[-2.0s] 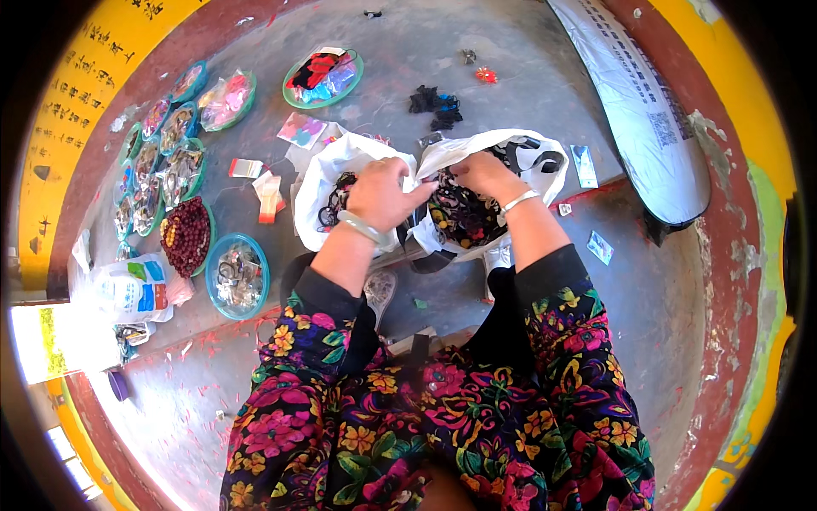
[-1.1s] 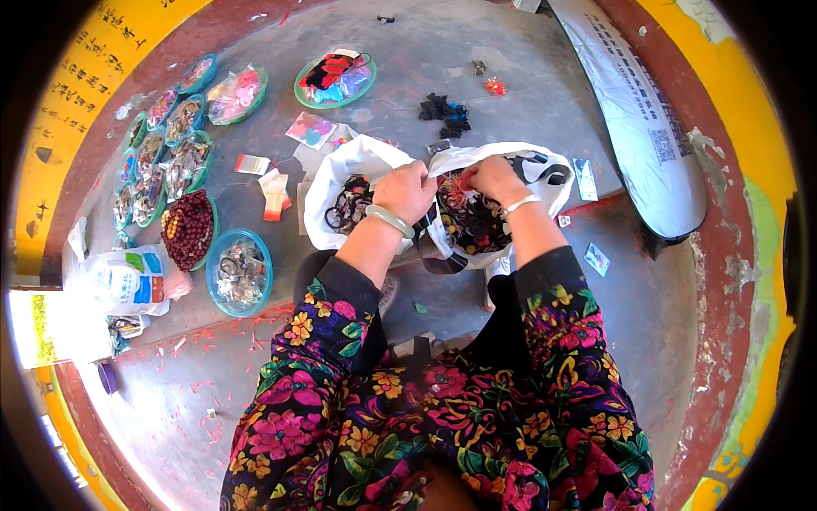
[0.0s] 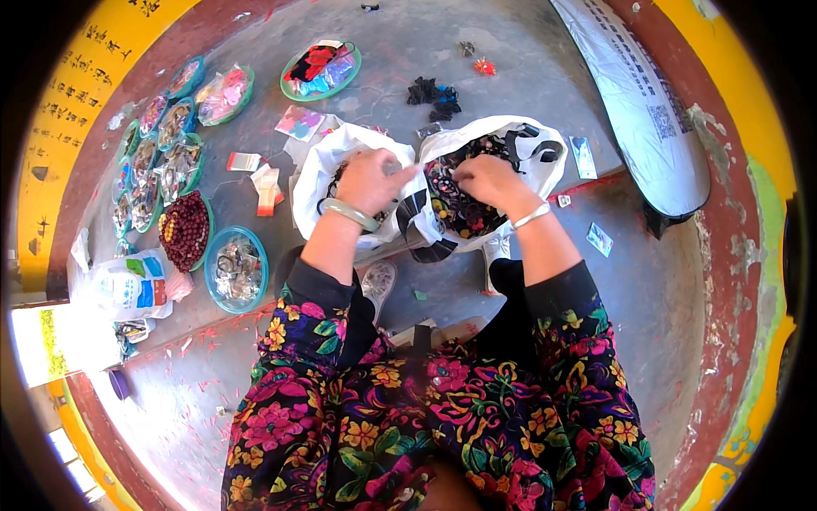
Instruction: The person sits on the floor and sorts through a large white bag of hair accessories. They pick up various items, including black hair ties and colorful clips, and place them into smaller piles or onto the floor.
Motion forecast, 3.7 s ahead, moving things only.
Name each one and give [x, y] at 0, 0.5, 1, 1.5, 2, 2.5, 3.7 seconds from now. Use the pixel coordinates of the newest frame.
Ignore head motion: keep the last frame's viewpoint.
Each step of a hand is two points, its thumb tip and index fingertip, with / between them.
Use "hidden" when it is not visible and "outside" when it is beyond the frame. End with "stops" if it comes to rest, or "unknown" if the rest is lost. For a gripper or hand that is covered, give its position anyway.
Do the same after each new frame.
hair tie with yellow dotted ornament: hidden hidden hidden hidden [491, 178] [498, 166] [376, 162]
left hand: [411, 170]/[389, 165] [418, 184]/[405, 184] [422, 187]/[409, 189] [422, 184]/[411, 187] [430, 184]/[418, 185] [457, 167]/[445, 151] [374, 160]/[364, 149]
right hand: [463, 183]/[457, 181] [459, 211]/[459, 206] [450, 192]/[451, 193] [457, 190]/[460, 188] [505, 173]/[508, 176] [515, 154]/[510, 152] [497, 209]/[492, 206]

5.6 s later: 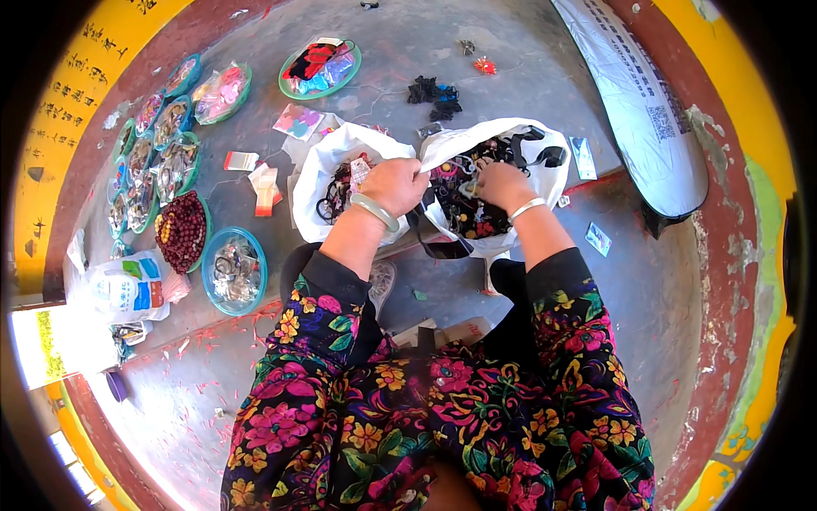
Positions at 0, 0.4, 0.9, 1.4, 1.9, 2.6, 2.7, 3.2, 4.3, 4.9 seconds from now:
tangled clump of hair ties: hidden hidden hidden hidden [481, 192] [494, 162] [503, 181] hidden hidden hidden
left hand: [427, 176]/[415, 181] [427, 177]/[413, 183] [423, 196]/[408, 195] [429, 195]/[417, 196] [426, 194]/[415, 196] [424, 185]/[411, 189] [426, 184]/[412, 188] [424, 165]/[410, 166] stops
right hand: [485, 188]/[487, 186] [513, 167]/[512, 168] [507, 152]/[511, 154] [464, 203]/[447, 184] [460, 196]/[458, 190] [497, 161]/[492, 149] [519, 161]/[513, 149] [470, 186]/[453, 167] [509, 192]/[500, 188] [481, 188]/[472, 184]

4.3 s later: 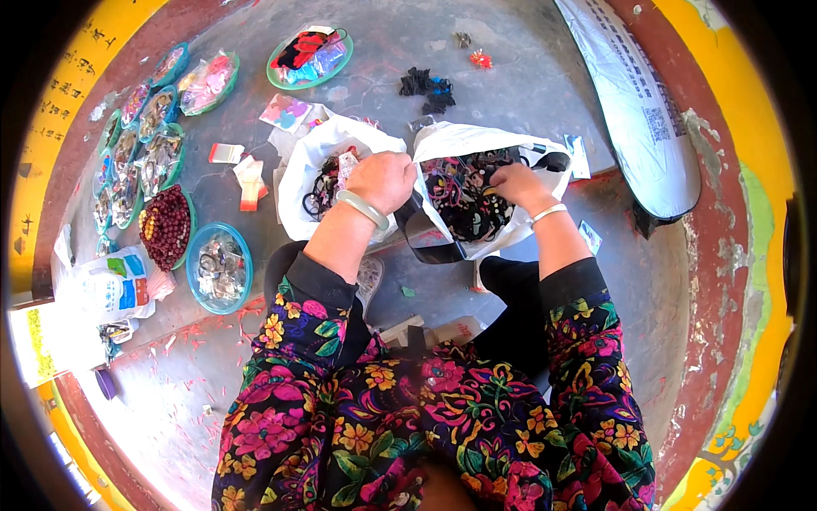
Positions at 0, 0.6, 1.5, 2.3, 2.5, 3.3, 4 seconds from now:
right hand: [502, 190]/[493, 186] [473, 185]/[464, 180] [506, 189]/[492, 174] [524, 205]/[506, 203] [508, 192]/[493, 190] [487, 198]/[477, 195] [449, 195]/[440, 187]

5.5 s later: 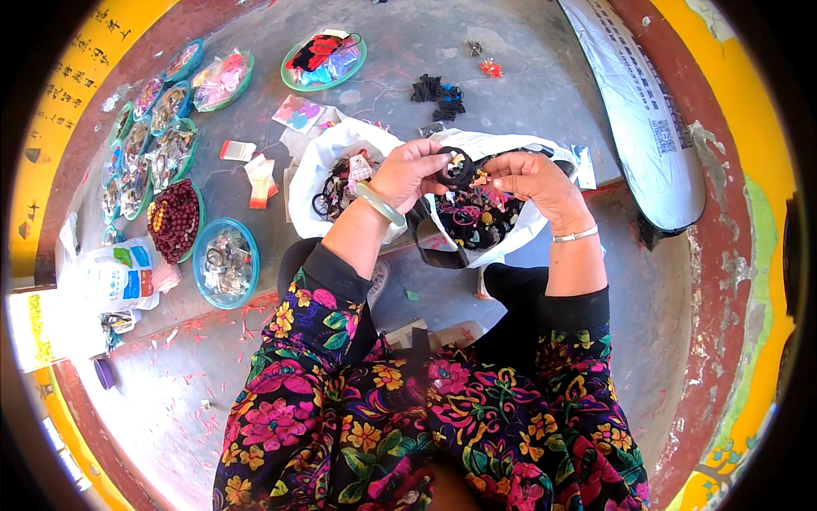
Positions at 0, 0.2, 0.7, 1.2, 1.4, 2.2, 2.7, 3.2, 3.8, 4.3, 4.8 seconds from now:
black hair tie with cream ornament: [456, 166] [457, 170] [458, 166] [455, 169] [457, 171] [449, 162] [442, 153] [463, 165] [367, 186] hidden hidden
plain black hair tie: hidden hidden hidden hidden hidden hidden [435, 147] [470, 167] [518, 156] hidden hidden
left hand: [448, 157]/[453, 155] [451, 168]/[460, 162] [450, 157]/[458, 151] [439, 140]/[450, 150] [441, 147]/[451, 154] [445, 159]/[452, 143] [436, 146]/[455, 139] [467, 169]/[468, 144] [360, 145]/[348, 142] [438, 174]/[422, 166] [448, 145]/[436, 151]
right hand: [498, 179]/[485, 169] [502, 172]/[495, 170] [502, 162]/[494, 160] [492, 179]/[485, 164] [493, 180]/[492, 162] [494, 176]/[493, 158] [497, 167]/[492, 161] [477, 176]/[479, 173] [529, 148]/[517, 162] [499, 202]/[486, 196] [495, 152]/[491, 136]

